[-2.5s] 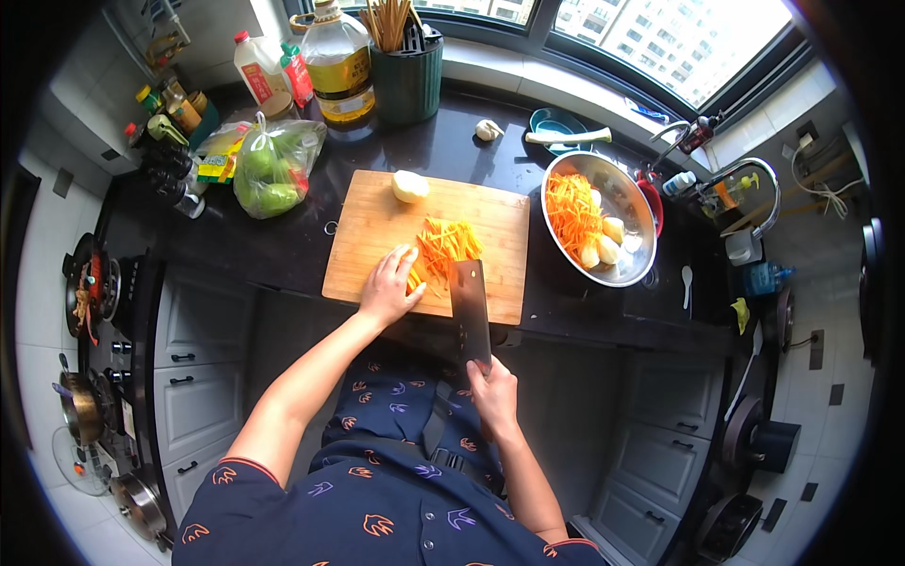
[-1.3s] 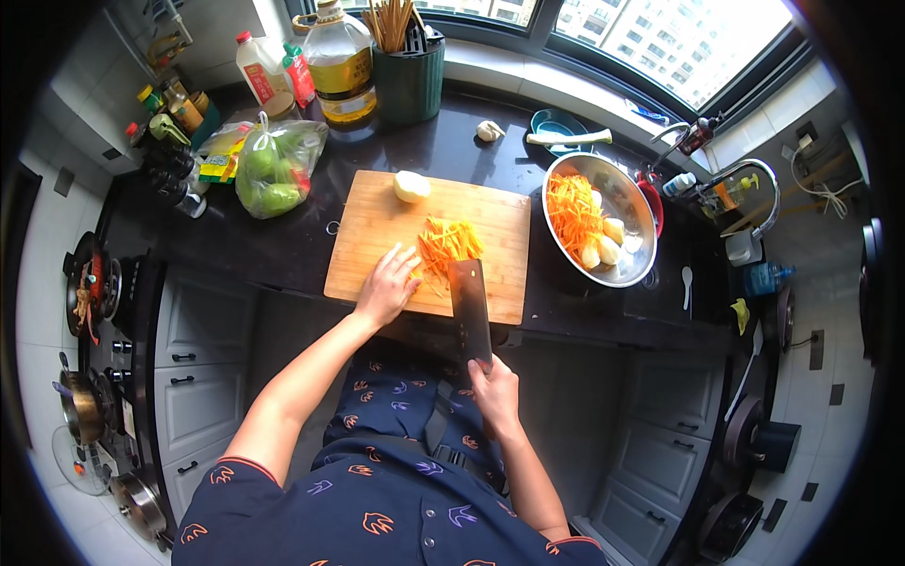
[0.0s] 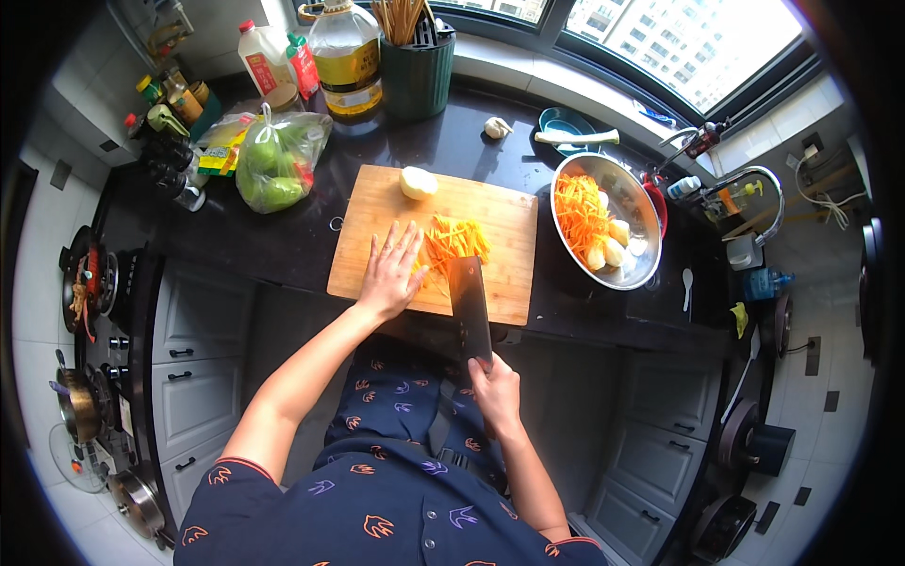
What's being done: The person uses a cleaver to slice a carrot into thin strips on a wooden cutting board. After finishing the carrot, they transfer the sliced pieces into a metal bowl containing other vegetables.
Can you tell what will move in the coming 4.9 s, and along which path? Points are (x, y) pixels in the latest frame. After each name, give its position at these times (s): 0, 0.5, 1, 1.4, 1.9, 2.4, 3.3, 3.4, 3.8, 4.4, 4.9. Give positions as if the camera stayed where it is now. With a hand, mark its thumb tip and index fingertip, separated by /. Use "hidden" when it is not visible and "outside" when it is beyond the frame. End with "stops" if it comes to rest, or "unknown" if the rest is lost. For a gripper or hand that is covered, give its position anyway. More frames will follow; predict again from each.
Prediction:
steel cleaver: (471, 313) (460, 325) (476, 307) (459, 305) (477, 295) (449, 294) (430, 297) (429, 297) (425, 290) (433, 294) (423, 288)
stack of carrot slices: (414, 266) (421, 279) (419, 283) (418, 281) (414, 277) (412, 284) (406, 292) stops
left hand: (424, 269)/(420, 234) (416, 282)/(426, 267) (418, 274)/(427, 262) (418, 275)/(427, 261) (413, 268)/(422, 250) (408, 276)/(418, 266) (400, 288)/(409, 277) stops
right hand: (471, 362)/(473, 361) (476, 370)/(478, 369) (494, 348)/(494, 345) (483, 346)/(486, 347) (494, 339)/(497, 341) (474, 334)/(475, 330) (458, 352)/(461, 332) (457, 351)/(460, 332) (456, 341)/(458, 322) (464, 346)/(465, 325) (453, 334)/(454, 319)

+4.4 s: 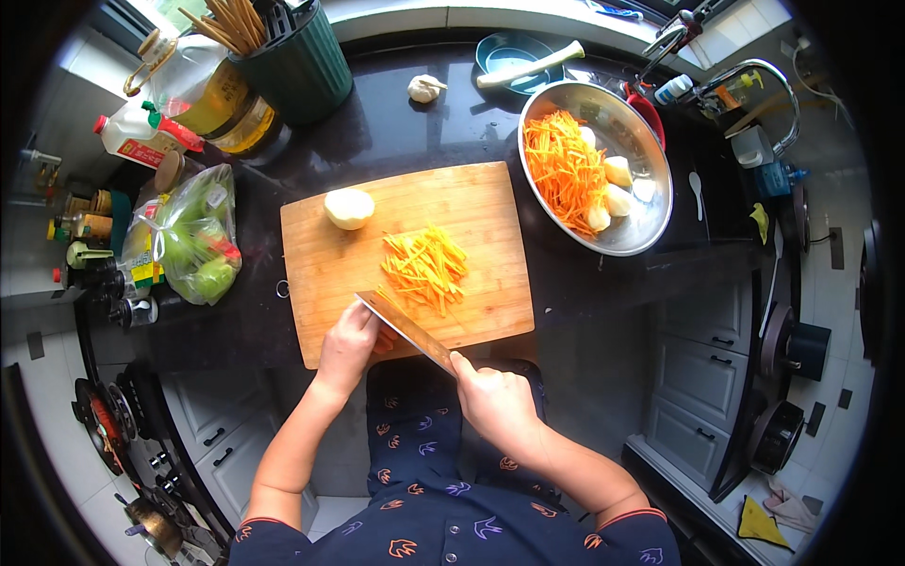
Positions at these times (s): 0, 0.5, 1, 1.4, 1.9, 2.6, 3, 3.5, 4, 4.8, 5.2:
steel cleaver: (414, 335) (402, 325) (409, 334) (401, 325) (400, 329) (388, 316) (401, 332) (391, 318) (402, 332) (393, 329) (391, 323)
right hand: (467, 383)/(461, 358) (452, 366)/(449, 347) (464, 380)/(456, 353) (455, 370)/(450, 349) (460, 377)/(450, 346) (443, 355)/(437, 338) (461, 378)/(451, 348) (446, 358)/(441, 342) (460, 374)/(451, 352) (453, 370)/(444, 348) (449, 364)/(441, 344)

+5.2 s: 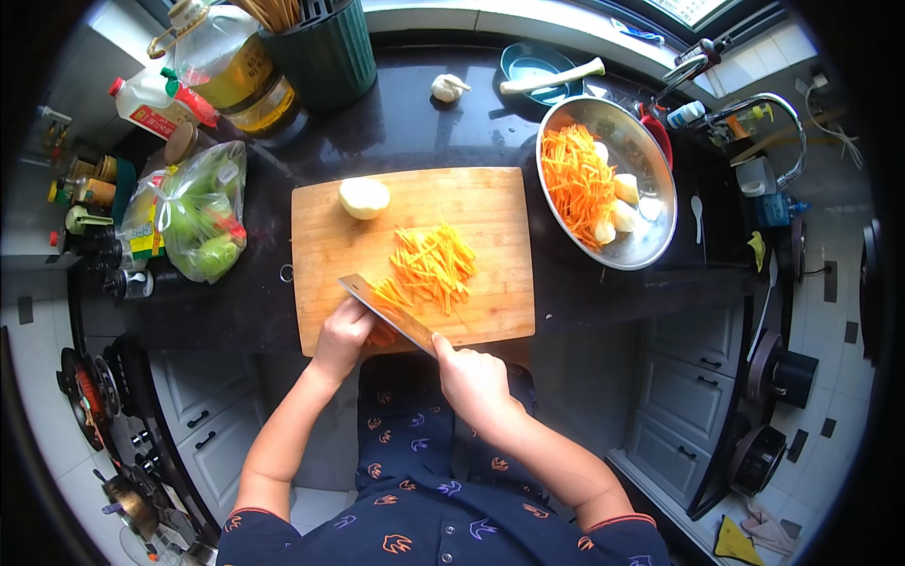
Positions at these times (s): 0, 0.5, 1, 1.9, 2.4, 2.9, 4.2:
steel cleaver: (394, 317) (398, 322) (394, 320) (406, 329) (397, 319) (407, 330) (409, 334)
right hand: (449, 362)/(442, 341) (450, 366)/(445, 345) (454, 364)/(445, 341) (464, 375)/(455, 348) (453, 360)/(445, 338) (467, 376)/(456, 348) (468, 380)/(456, 352)

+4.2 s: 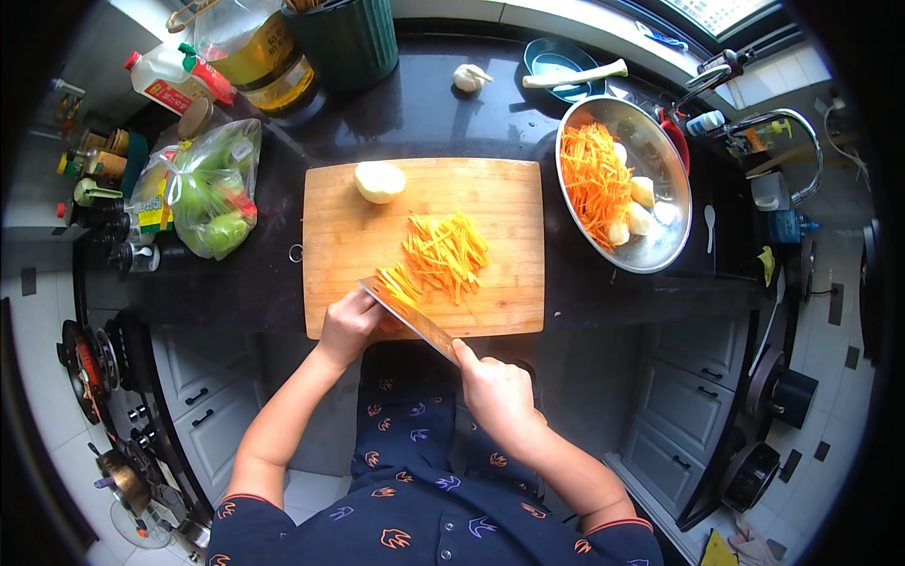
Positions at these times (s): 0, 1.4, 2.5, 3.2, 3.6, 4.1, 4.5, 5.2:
steel cleaver: (416, 321) (415, 319) (407, 316) (401, 314) (403, 316) (398, 292) (405, 311) (392, 308)
right hand: (473, 372)/(463, 343) (475, 369)/(467, 343) (467, 362)/(461, 340) (464, 361)/(452, 330) (466, 361)/(457, 333) (450, 331)/(442, 319) (464, 354)/(455, 332) (454, 346)/(444, 324)

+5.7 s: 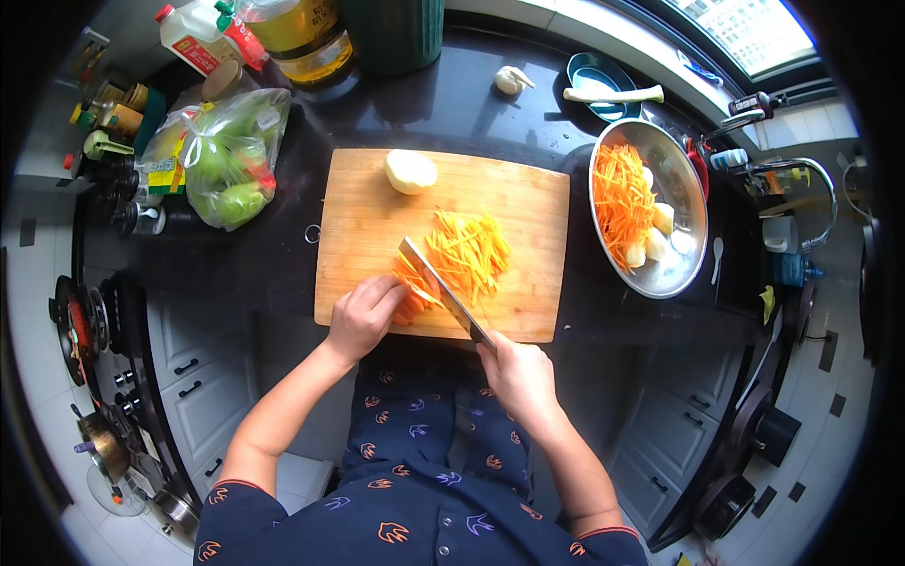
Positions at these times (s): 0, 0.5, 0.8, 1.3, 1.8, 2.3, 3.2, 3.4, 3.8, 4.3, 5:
steel cleaver: (445, 293) (469, 285) (442, 305) (431, 309) (418, 298) (423, 302) (420, 288) (424, 272) (432, 285) (432, 264) (461, 284)
right hand: (483, 347)/(482, 337) (504, 344)/(505, 333) (487, 353)/(485, 342) (490, 360)/(484, 332) (480, 341)/(471, 320) (483, 349)/(477, 326) (475, 329)/(470, 322) (466, 313)/(470, 308) (473, 326)/(474, 318) (467, 307)/(475, 300) (496, 332)/(505, 330)

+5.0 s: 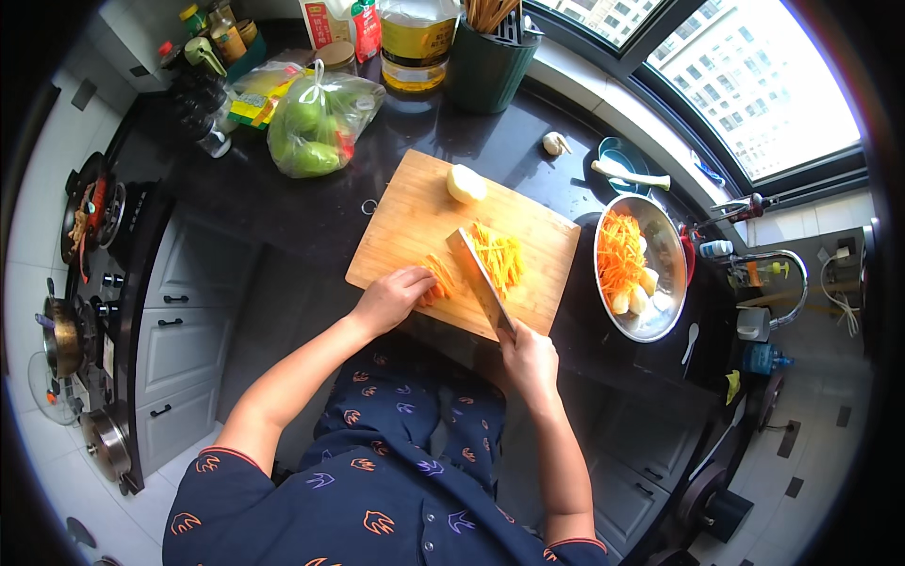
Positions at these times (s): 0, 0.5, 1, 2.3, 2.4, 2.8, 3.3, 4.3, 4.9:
steel cleaver: (481, 284) (460, 297) (451, 305) (439, 293) (436, 289) (447, 283) stops
right hand: (500, 330)/(506, 333) (490, 343)/(490, 334) (489, 357)/(486, 338) (479, 342)/(478, 335) (473, 333)/(474, 326) (477, 330)/(477, 321) (478, 333)/(480, 325) (472, 325)/(474, 321) (472, 330)/(477, 331)

